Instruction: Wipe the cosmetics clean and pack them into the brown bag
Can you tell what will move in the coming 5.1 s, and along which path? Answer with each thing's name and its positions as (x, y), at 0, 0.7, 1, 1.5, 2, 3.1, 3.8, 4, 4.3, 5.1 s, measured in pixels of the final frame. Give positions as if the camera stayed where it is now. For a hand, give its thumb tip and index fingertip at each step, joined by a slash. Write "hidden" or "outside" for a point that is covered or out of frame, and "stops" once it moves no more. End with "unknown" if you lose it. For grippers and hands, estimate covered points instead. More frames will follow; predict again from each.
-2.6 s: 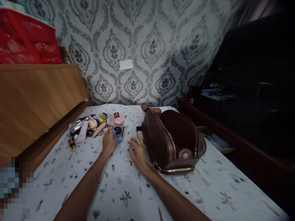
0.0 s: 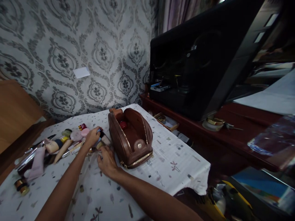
blue cleaning cloth: (98, 134) (89, 147) (90, 150) (86, 163) (89, 154) (93, 157) (80, 151) (93, 148) (95, 149) (85, 153)
foundation bottle with black cap: (105, 138) (98, 144) (100, 145) (103, 145) (100, 147) (100, 149) (95, 150) (101, 154) (100, 155) (94, 157)
left hand: (99, 132)/(103, 130) (94, 137)/(95, 134) (92, 136)/(95, 134) (95, 152)/(97, 147) (86, 139)/(91, 139) (90, 143)/(98, 140) (86, 145)/(89, 142) (97, 145)/(98, 141) (98, 144)/(96, 147) (76, 141)/(88, 144)
right hand: (99, 156)/(96, 152) (100, 153)/(100, 141) (98, 152)/(100, 149) (99, 149)/(101, 146) (97, 150)/(99, 148) (99, 155)/(97, 150) (96, 157)/(96, 155) (97, 157)/(96, 154) (98, 159)/(95, 154) (93, 163)/(90, 155)

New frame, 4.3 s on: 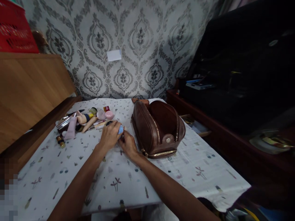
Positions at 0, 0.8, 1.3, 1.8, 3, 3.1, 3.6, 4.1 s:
blue cleaning cloth: (121, 130) (112, 132) (120, 128) hidden (107, 143) (106, 142) (109, 143) (107, 144)
foundation bottle with black cap: (122, 138) (118, 137) (122, 139) (116, 135) (121, 135) (120, 136) (119, 138) (119, 138)
left hand: (124, 127)/(122, 129) (107, 119)/(115, 125) (123, 124)/(122, 126) unknown
right hand: (120, 140)/(118, 135) (116, 142)/(115, 134) (117, 140)/(119, 135) (114, 139)/(116, 137) (123, 130)/(124, 127) (123, 130)/(123, 128) (121, 132)/(121, 128) (121, 131)/(121, 129)

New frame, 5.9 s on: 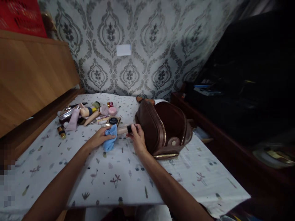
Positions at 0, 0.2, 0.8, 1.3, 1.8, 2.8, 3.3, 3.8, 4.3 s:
blue cleaning cloth: (110, 138) (108, 140) (124, 135) (143, 131) (148, 142) (148, 142) stops
foundation bottle with black cap: (124, 130) (126, 125) (136, 126) (175, 107) (175, 107) (161, 109) stops
left hand: (117, 136)/(116, 131) (113, 131)/(112, 133) unknown
right hand: (131, 124)/(131, 127) (128, 126)/(131, 123) (134, 132)/(138, 123) (177, 110)/(176, 101) (174, 110)/(173, 103) (163, 113)/(156, 108) (162, 113)/(154, 108) (159, 108)/(157, 109) (163, 108)/(161, 106)

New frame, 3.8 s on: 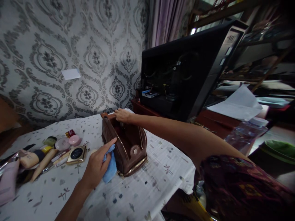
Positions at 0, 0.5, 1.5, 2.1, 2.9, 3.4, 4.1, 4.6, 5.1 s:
blue cleaning cloth: (110, 167) (109, 166) (109, 167) (108, 168) (105, 171) (93, 184) (70, 176) stops
left hand: (109, 152)/(115, 139) (109, 152)/(116, 139) (109, 152)/(116, 139) (109, 153)/(117, 139) (107, 156)/(109, 141) (89, 172)/(94, 164) (58, 168)/(60, 165) (59, 168)/(59, 162) (61, 163)/(60, 162)
right hand: (119, 121)/(119, 122) (122, 120)/(120, 119) (124, 125)/(119, 121) (121, 119)/(125, 116) (119, 113)/(121, 110) unknown

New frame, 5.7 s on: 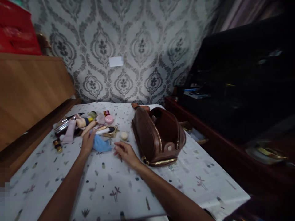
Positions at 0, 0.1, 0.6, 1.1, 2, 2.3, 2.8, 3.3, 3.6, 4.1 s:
blue cleaning cloth: (101, 144) (103, 147) (108, 147) (106, 152) (104, 153) (105, 153) (105, 152) (105, 153) (108, 155) (108, 157)
slim white cosmetic tube: (102, 131) (106, 135) (116, 143) (116, 146) (116, 144) (115, 144) (115, 143) (117, 143) (121, 141) (118, 149)
left hand: (95, 129)/(97, 131) (101, 130)/(103, 133) (105, 136)/(108, 133) (112, 145)/(110, 148) (111, 146)/(111, 140) (112, 144)/(110, 143) (110, 140)/(104, 149) (113, 145)/(110, 144) (115, 147)/(114, 146) (115, 144)/(115, 146)
right hand: (113, 147)/(112, 145) (114, 146)/(113, 142) (118, 142)/(119, 140) (118, 142)/(119, 144) (117, 143)/(118, 142) (118, 142)/(120, 142) (117, 143)/(119, 141) (118, 143)/(119, 142) (117, 142)/(118, 143) (112, 154)/(118, 157)

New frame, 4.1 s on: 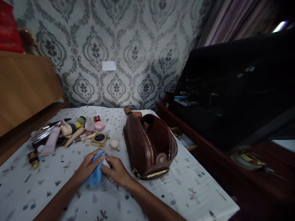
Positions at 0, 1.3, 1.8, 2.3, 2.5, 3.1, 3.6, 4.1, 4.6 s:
blue cleaning cloth: (95, 171) (94, 169) (89, 175) (101, 179) (127, 178) (138, 167) stops
slim white cosmetic tube: (106, 162) (107, 161) (105, 156) (131, 149) (158, 132) (147, 117) (144, 117) (144, 119) hidden
left hand: (104, 155)/(104, 157) (102, 149)/(95, 157) (97, 147)/(95, 158) (118, 146)/(119, 141) (130, 148)/(139, 139) (133, 151)/(151, 144) stops
right hand: (100, 167)/(107, 170) (102, 160)/(102, 158) (107, 157)/(108, 155) (138, 152)/(135, 145) (168, 136)/(161, 128) (148, 114)/(147, 110) (144, 114)/(143, 113) (146, 115)/(144, 115) (146, 119)/(145, 118)

